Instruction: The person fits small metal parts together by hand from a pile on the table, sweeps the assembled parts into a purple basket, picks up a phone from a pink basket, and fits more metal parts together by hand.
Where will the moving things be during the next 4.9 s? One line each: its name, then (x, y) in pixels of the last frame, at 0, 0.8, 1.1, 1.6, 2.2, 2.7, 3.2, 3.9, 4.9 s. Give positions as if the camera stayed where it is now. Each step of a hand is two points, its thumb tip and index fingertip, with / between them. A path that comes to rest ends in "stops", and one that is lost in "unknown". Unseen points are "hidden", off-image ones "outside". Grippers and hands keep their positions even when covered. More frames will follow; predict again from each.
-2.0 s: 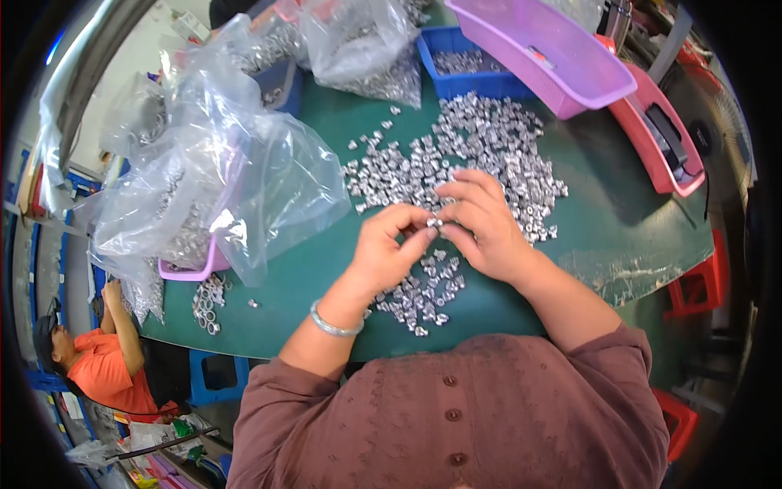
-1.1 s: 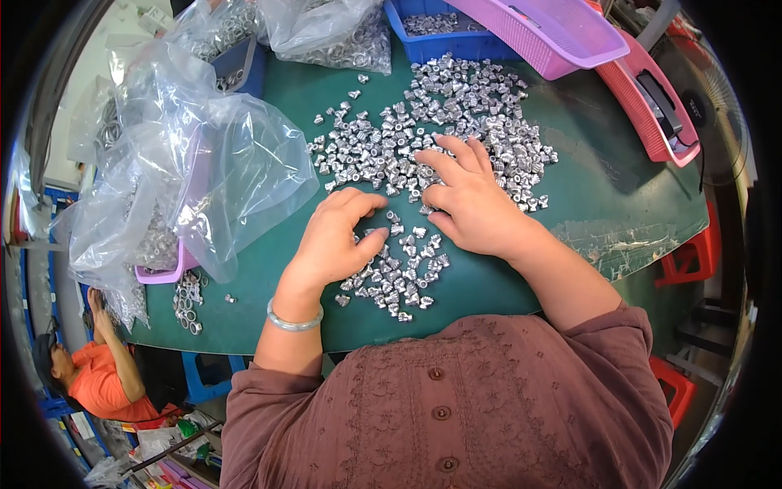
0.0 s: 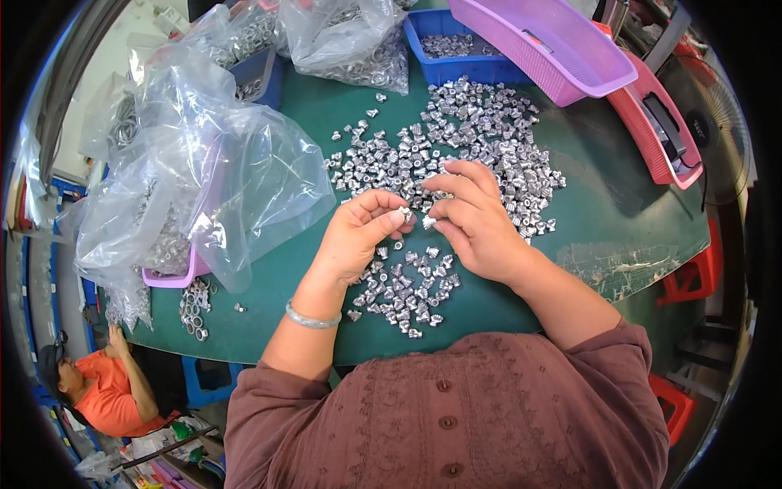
left hand: (398, 213)/(402, 204) (413, 225)/(418, 218) (394, 253)/(404, 244) (437, 230)/(436, 216) (436, 224)/(435, 226) (431, 223)/(435, 227) (422, 224)/(432, 227) (411, 266)/(416, 246) (438, 234)/(432, 236)
right hand: (440, 227)/(436, 218) (450, 212)/(447, 203) (452, 231)/(457, 220) (445, 224)/(446, 218) (448, 224)/(446, 215) (448, 221)/(448, 216) (445, 222)/(444, 216) (498, 247)/(495, 232) (487, 261)/(489, 253)

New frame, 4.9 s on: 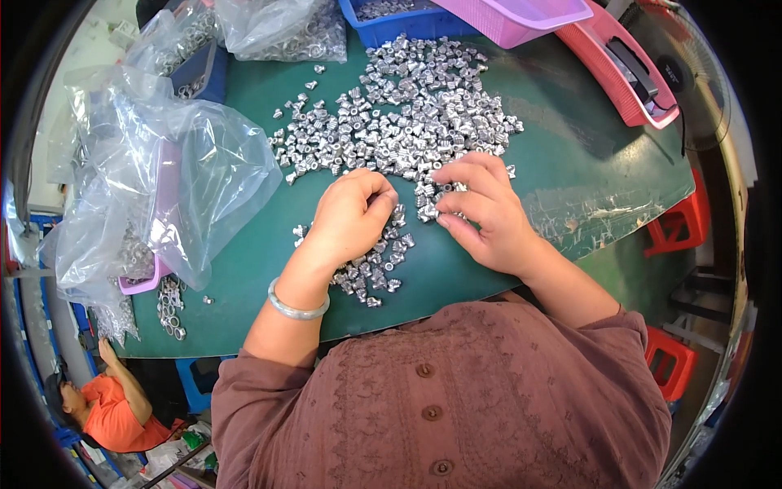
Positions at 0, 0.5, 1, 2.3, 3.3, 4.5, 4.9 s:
left hand: (390, 197)/(384, 199) (378, 208)/(375, 204) (407, 226)/(415, 212) (412, 217)/(411, 203) (408, 218)/(410, 206) (410, 215)/(416, 200) (421, 228)/(424, 209)
right hand: (444, 219)/(443, 208) (441, 224)/(441, 213) (442, 218)/(439, 203) (441, 234)/(445, 219) (436, 235)/(446, 224) (445, 219)/(445, 200) (449, 225)/(446, 209)

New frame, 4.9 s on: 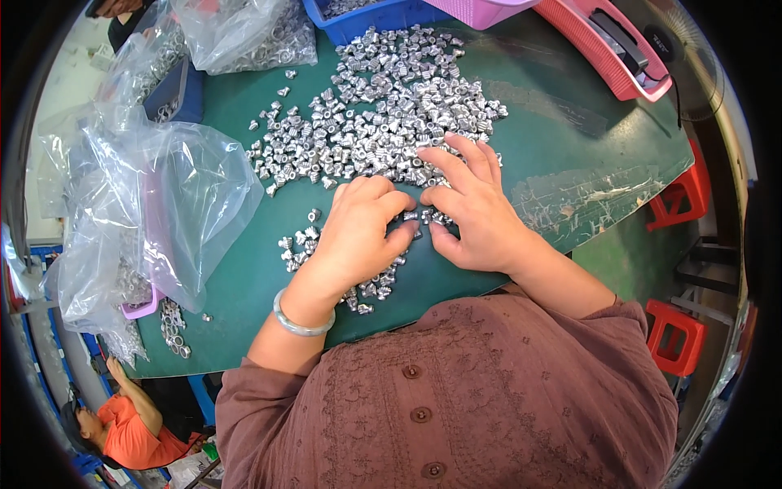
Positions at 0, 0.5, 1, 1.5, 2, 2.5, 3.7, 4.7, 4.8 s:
left hand: (407, 228)/(409, 208) (401, 232)/(399, 215) (414, 242)/(415, 216) (429, 239)/(427, 209) (434, 252)/(439, 234) (437, 218)/(439, 203) (431, 215)/(437, 204) (421, 210)/(418, 205) (419, 216)/(418, 210)
right hand: (437, 222)/(432, 206) (433, 228)/(433, 214) (453, 225)/(443, 214) (450, 234)/(455, 221) (470, 220)/(467, 208) (464, 223)/(467, 205) (467, 213)/(462, 198) (471, 201)/(476, 192) (468, 210)/(471, 200)

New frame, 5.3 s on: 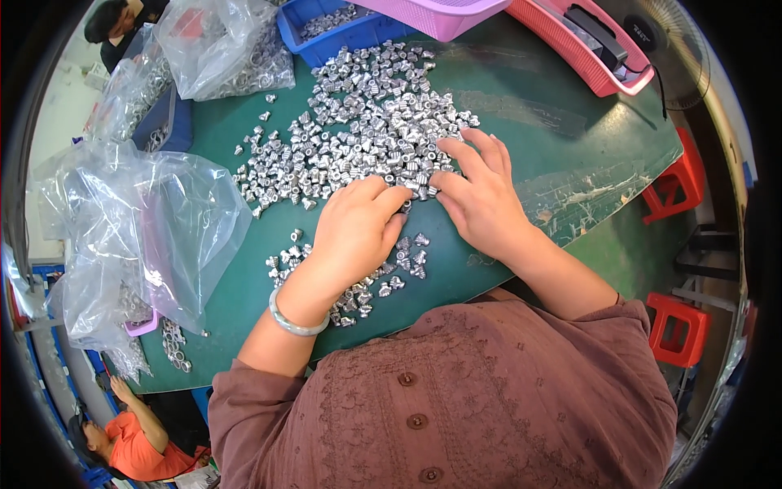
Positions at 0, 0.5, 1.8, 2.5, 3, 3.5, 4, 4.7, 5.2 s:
small silver metal part: hidden (397, 204) (370, 198) (384, 230) hidden hidden hidden hidden hidden
small silver metal part: hidden (427, 200) (426, 211) (420, 215) hidden hidden hidden hidden hidden
left hand: (400, 218)/(405, 199) (392, 213)/(387, 202) (356, 198)/(367, 200) (372, 227)/(370, 225) (385, 209)/(395, 187) (381, 215)/(383, 205) (374, 218)/(375, 212) (363, 225)/(375, 211) (376, 238)/(382, 212)
right hand: (442, 194)/(438, 181) (439, 201)/(439, 192) (439, 216)/(437, 209) (433, 217)/(428, 210) (419, 227)/(413, 216) (416, 216)/(419, 210) (417, 227)/(414, 219) (411, 236)/(405, 228) (407, 234)/(402, 226)

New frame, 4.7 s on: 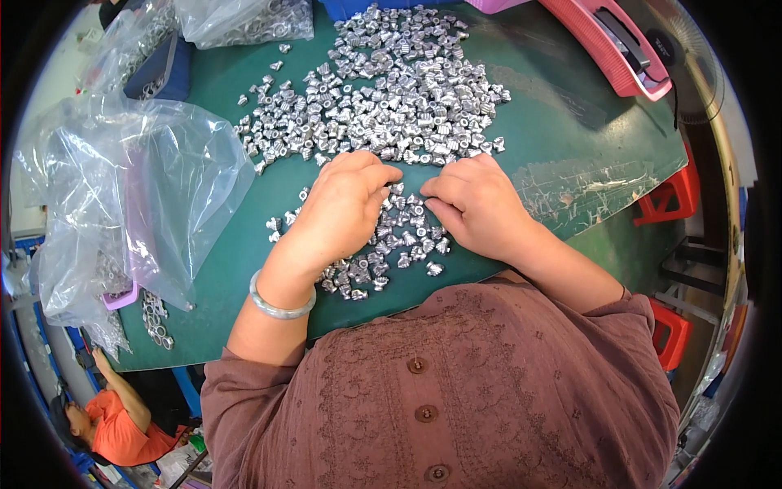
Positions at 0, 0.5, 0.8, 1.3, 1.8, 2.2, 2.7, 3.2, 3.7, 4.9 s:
small silver metal part: hidden (410, 197) (409, 184) (410, 175) (396, 199) hidden hidden hidden hidden hidden
left hand: (380, 189)/(394, 176) (393, 205)/(402, 178) (398, 198)/(401, 177) (402, 192)/(407, 167) (388, 209)/(396, 190) (390, 204)/(402, 188) (397, 171)/(407, 156) (394, 184)/(405, 173) (384, 195)/(396, 177) (417, 184)/(424, 165)
right hand: (431, 206)/(426, 197) (426, 203)/(422, 194) (423, 197)/(422, 182) (424, 187)/(423, 174) (450, 158)/(446, 146) (434, 170)/(430, 159) (450, 186)/(443, 172) (440, 184)/(435, 172) (445, 185)/(438, 175) (464, 185)/(457, 160)

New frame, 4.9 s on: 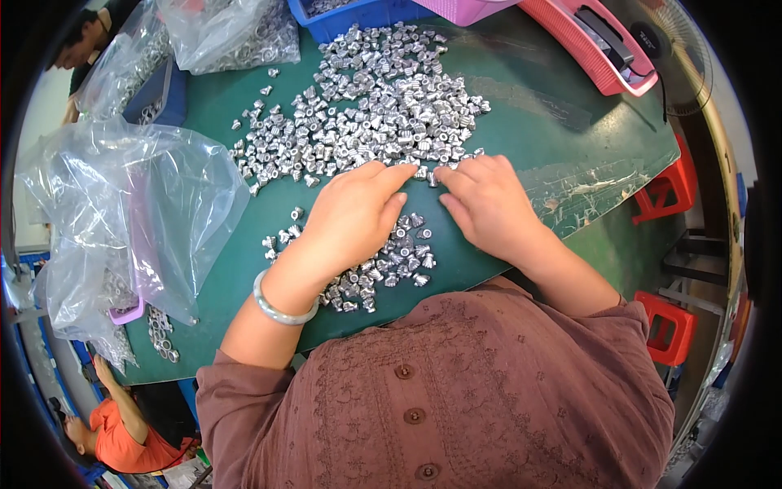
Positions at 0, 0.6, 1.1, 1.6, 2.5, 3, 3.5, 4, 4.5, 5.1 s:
small silver metal part: hidden hidden (427, 197) (438, 223) (446, 216) (446, 216) (446, 216) (446, 216) (446, 216) hidden
left hand: (401, 200)/(407, 180) (401, 217)/(411, 204) (419, 204)/(425, 187) (429, 229)/(439, 216) (427, 210)/(437, 192) (415, 196)/(425, 183) (417, 197)/(422, 173) (417, 198)/(420, 177) (417, 199)/(418, 178) (392, 186)/(402, 162)
right hand: (448, 197)/(439, 173) (459, 181)/(449, 165) (464, 183)/(453, 172) (491, 178)/(479, 167) (478, 171)/(465, 155) (468, 176)/(456, 170) (458, 178)/(454, 167) (456, 180)/(455, 173) (460, 185)/(457, 179) (441, 187)/(434, 178)

